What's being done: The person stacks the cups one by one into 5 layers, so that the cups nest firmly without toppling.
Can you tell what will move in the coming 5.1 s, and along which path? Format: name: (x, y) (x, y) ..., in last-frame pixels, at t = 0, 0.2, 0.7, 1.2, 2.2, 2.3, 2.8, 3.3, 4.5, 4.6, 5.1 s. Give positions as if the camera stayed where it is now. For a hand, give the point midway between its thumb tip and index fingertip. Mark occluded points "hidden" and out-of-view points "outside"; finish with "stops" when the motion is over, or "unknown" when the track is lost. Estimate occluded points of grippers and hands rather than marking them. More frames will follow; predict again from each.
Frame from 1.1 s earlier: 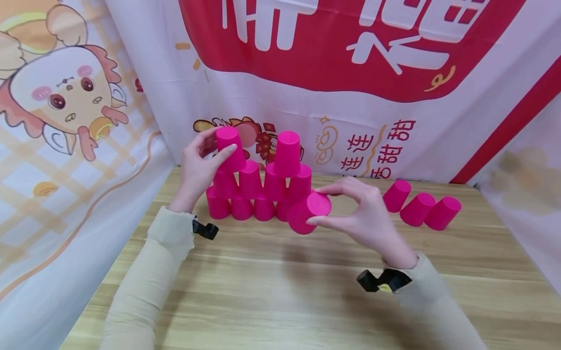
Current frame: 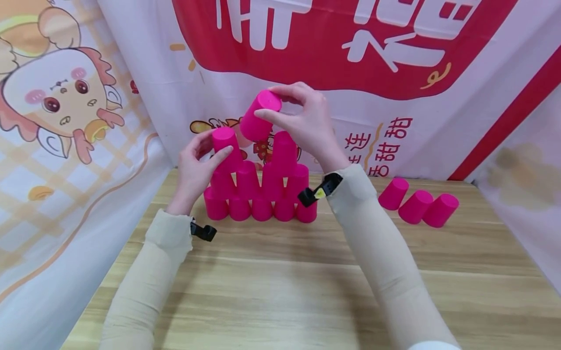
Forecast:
pink plastic cup: (259, 116) (256, 137) (254, 149) stops
pink plastic cup: (394, 193) (394, 193) (394, 193) (394, 193) (394, 193) (394, 193) (394, 193) (394, 193) (394, 193) (394, 193) (383, 188)
pink plastic cup: (415, 206) (415, 206) (415, 206) (415, 206) (415, 206) (415, 206) (415, 206) (415, 206) (419, 195) (419, 191) (402, 194)
left hand: (220, 138) (219, 138) (219, 139) (219, 140) (245, 152) (257, 162) (305, 197) (338, 214) (374, 193) stops
right hand: (260, 103) (250, 122) (244, 138) (245, 138) (299, 136) (312, 142) (354, 179) (405, 199) (416, 188) (414, 185) (399, 186)

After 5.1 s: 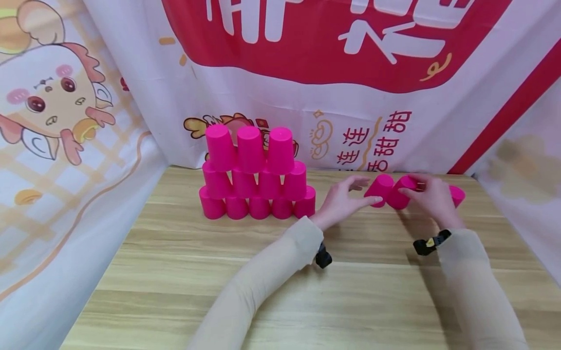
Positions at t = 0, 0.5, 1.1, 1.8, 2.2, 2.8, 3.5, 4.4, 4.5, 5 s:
pink plastic cup: (379, 191) (376, 189) (377, 196) (374, 204) (371, 210) (363, 218) (346, 231) (291, 197) (283, 190) (226, 128)
left hand: (371, 187) (378, 180) (376, 187) (374, 194) (372, 199) (364, 206) (345, 219) (291, 189) (279, 179) (216, 114)

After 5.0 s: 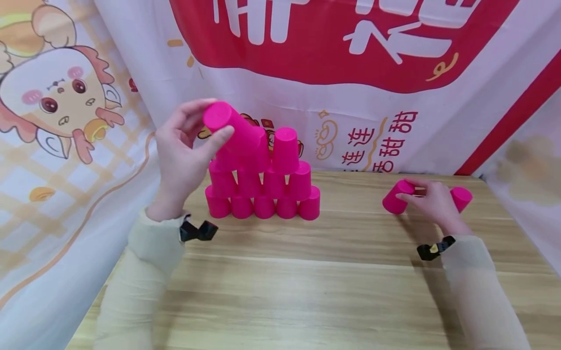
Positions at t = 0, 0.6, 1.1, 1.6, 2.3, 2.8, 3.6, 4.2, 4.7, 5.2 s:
pink plastic cup: (232, 129) (227, 98) (233, 108) (230, 108) (229, 110) (233, 109) stops
pink plastic cup: (397, 196) (397, 196) (397, 197) (397, 197) (399, 200) (393, 197) (364, 162) (333, 115) (290, 98) (271, 106)
left hand: (222, 115) (221, 75) (226, 85) (221, 85) (221, 96) (224, 96) stops
right hand: (396, 186) (396, 186) (395, 186) (395, 187) (397, 190) (393, 184) (370, 149) (343, 97) (297, 76) (269, 85)

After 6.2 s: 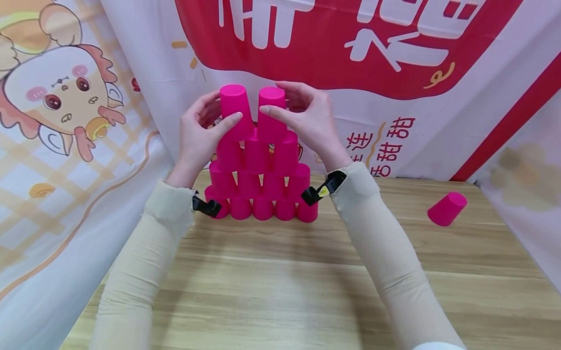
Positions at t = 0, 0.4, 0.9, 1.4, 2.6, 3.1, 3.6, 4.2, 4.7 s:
pink plastic cup: (447, 209) (447, 209) (447, 209) (447, 209) (447, 209) (445, 209) (424, 183) (376, 160) (354, 142)
left hand: (226, 102) (205, 100) (226, 142) (263, 182) (271, 196) (270, 196) (270, 195) (267, 199) (270, 211)
right hand: (267, 96) (279, 98) (308, 117) (332, 153) (442, 184) (444, 197) (427, 171) (385, 145) (359, 127)

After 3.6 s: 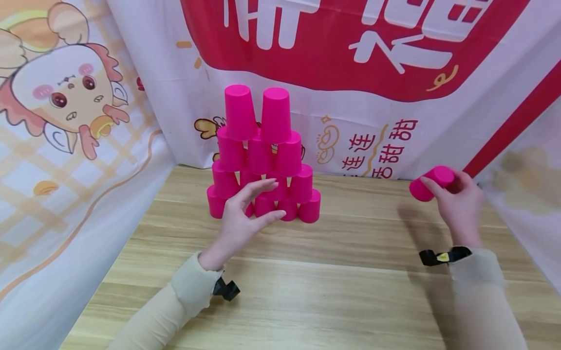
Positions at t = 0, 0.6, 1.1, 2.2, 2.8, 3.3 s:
pink plastic cup: (430, 184) (387, 158) (364, 141) (285, 51) (255, 59) (257, 62)
left hand: (273, 195) (271, 199) (273, 211) (257, 226) stops
right hand: (429, 173) (388, 146) (363, 128) (281, 30) (247, 38) (249, 41)

